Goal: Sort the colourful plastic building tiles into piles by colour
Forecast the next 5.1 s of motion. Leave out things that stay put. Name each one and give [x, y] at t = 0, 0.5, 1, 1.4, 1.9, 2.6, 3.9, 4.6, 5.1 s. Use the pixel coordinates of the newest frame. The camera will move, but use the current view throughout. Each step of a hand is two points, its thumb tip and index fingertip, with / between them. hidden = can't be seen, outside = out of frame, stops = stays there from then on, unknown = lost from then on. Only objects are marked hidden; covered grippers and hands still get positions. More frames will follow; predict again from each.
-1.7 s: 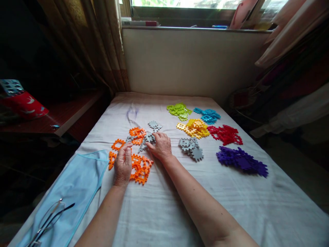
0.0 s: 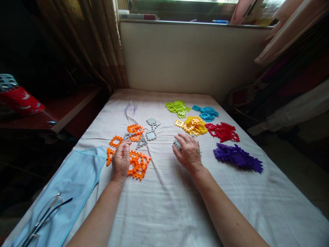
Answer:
grey triangular tile: [142, 142] [140, 143] [145, 139] [191, 134] [192, 139] hidden hidden hidden hidden
grey square tile: [151, 136] [151, 136] [151, 136] [151, 136] [151, 136] [151, 135] [187, 139] stops
grey openwork tile: [155, 126] [155, 126] [155, 126] [155, 126] [155, 126] [155, 126] [155, 126] [154, 127] [155, 134]
right hand: [174, 145]/[173, 137] [144, 149]/[141, 144] [150, 143]/[148, 143] [193, 133]/[190, 135] [195, 135]/[192, 137] [150, 140]/[155, 135] [190, 140]/[191, 135] [151, 133]/[156, 125] [155, 136]/[157, 133]

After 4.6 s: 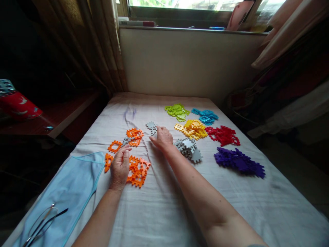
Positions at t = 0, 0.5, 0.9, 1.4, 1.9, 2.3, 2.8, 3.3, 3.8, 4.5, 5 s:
grey openwork tile: [154, 131] [155, 139] [179, 148] [186, 151] hidden hidden hidden hidden hidden hidden hidden
grey square tile: [151, 126] [151, 126] [151, 126] [151, 126] [151, 126] [150, 126] [150, 125] [154, 128] [188, 142] stops
left hand: [127, 151]/[131, 149] [128, 152]/[131, 149] [128, 152]/[131, 150] [128, 152]/[131, 149] [125, 152]/[129, 149] [122, 151]/[126, 149] [122, 151]/[126, 149] [122, 151]/[126, 149] [122, 151]/[126, 149] [111, 151]/[115, 148] [112, 150]/[116, 148]
right hand: [151, 137]/[156, 129] [155, 140]/[157, 137] [176, 151]/[177, 142] [184, 153]/[184, 146] [158, 142]/[155, 138] [150, 132]/[153, 125] [149, 129]/[153, 125] [153, 133]/[158, 125] [187, 146]/[192, 136] [145, 149]/[142, 146] [128, 142]/[127, 142]

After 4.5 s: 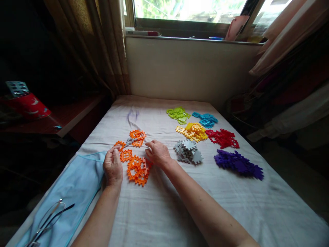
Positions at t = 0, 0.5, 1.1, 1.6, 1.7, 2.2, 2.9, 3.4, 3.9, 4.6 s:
grey triangular openwork tile: [129, 141] [129, 143] [134, 138] [191, 146] hidden hidden hidden hidden hidden hidden
pile of grey tiles: [188, 152] [188, 152] [188, 152] [188, 152] [188, 152] [178, 146] [161, 124] [164, 125] stops
orange square frame tile: [119, 145] [119, 145] [119, 145] [119, 145] [119, 145] [119, 145] [119, 145] [116, 143] [131, 146] [150, 150]
orange window tile: [126, 156] [126, 156] [126, 156] [126, 156] [126, 156] [126, 156] [126, 156] [126, 155] [133, 157] [144, 161]
left hand: [116, 149]/[119, 147] [117, 149]/[120, 148] [118, 149]/[121, 148] [118, 149]/[121, 147] [118, 149]/[121, 148] [119, 149]/[122, 148] [121, 150]/[124, 148] [125, 150]/[119, 144] [151, 157]/[149, 150] [136, 160]/[131, 152]
right hand: [147, 149]/[145, 146] [132, 142]/[131, 142] [139, 141]/[139, 139] [194, 147]/[193, 148] [198, 146]/[197, 143] [173, 152]/[182, 138] [158, 127]/[166, 118] [134, 138]/[135, 130] [153, 151]/[153, 146] [175, 158]/[170, 154]

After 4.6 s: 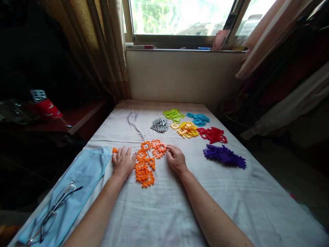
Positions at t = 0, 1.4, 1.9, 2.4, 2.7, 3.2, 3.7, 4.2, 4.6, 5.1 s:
orange square frame tile: [160, 148] [163, 146] [162, 144] [186, 140] [182, 141] [181, 141] [181, 141] [181, 141] hidden hidden
orange window tile: [158, 153] [158, 153] [158, 153] [158, 153] [158, 153] [157, 153] [157, 152] [159, 149] [181, 144] [181, 144]
orange triangular tile: [115, 151] hidden [127, 153] stops
left hand: [135, 154]/[130, 148] [138, 137]/[139, 137] [123, 131]/[127, 131] [117, 131]/[121, 130] stops
right hand: [168, 152]/[164, 149] [165, 152]/[163, 146] [165, 152]/[162, 150] [186, 144]/[185, 142] [182, 145]/[182, 144] [163, 154]/[160, 150] [159, 157]/[159, 156] [162, 152]/[161, 151] [186, 139]/[185, 140] [186, 140]/[185, 139]

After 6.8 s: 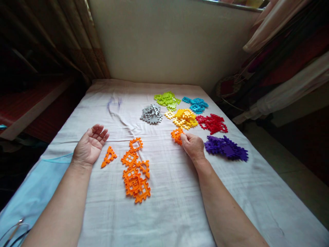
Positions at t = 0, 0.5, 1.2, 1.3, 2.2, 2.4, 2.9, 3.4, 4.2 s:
orange square frame tile: [136, 145] [136, 145] [137, 143] [137, 144] [177, 138] [175, 139] [175, 139] [175, 139] hidden
orange triangular tile: [145, 167] [145, 167] [145, 167] [145, 167] [145, 167] [145, 167] [145, 167] [143, 167] [179, 144]
left hand: [92, 130]/[96, 126] [93, 129]/[97, 127] [93, 129]/[98, 126] [93, 129]/[97, 126] [100, 133]/[100, 131] [99, 136]/[99, 134] [97, 138]/[98, 137] [102, 139]/[104, 136] [103, 139]/[105, 135]
right hand: [182, 135]/[183, 144] [163, 141]/[165, 148] [141, 146]/[141, 146] [141, 148]/[141, 146] [185, 138]/[182, 139] [188, 137]/[185, 135] [172, 146]/[169, 147] [146, 169]/[150, 163] [180, 143]/[178, 141]

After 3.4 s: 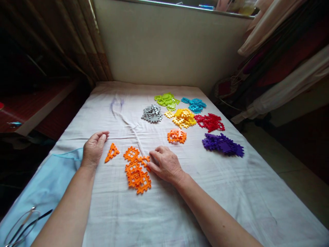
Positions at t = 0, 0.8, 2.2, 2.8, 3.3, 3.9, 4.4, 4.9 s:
orange triangular tile: [144, 161] [178, 140] [182, 143] hidden hidden hidden hidden hidden
orange square frame tile: [135, 178] [135, 178] [138, 176] [172, 136] [172, 139] hidden hidden hidden
orange window tile: [143, 184] [143, 184] [143, 184] [143, 184] [143, 184] [139, 169] [140, 164] [159, 148]
orange window tile: [133, 168] [133, 168] [133, 168] [133, 168] [133, 168] [128, 162] [126, 160] [126, 160]
right hand: [147, 163]/[150, 158] [179, 139]/[178, 138] [139, 185]/[135, 170] [172, 139]/[174, 147] [175, 138]/[179, 151] [144, 177]/[143, 163] [136, 175]/[140, 159] [166, 147]/[163, 147]

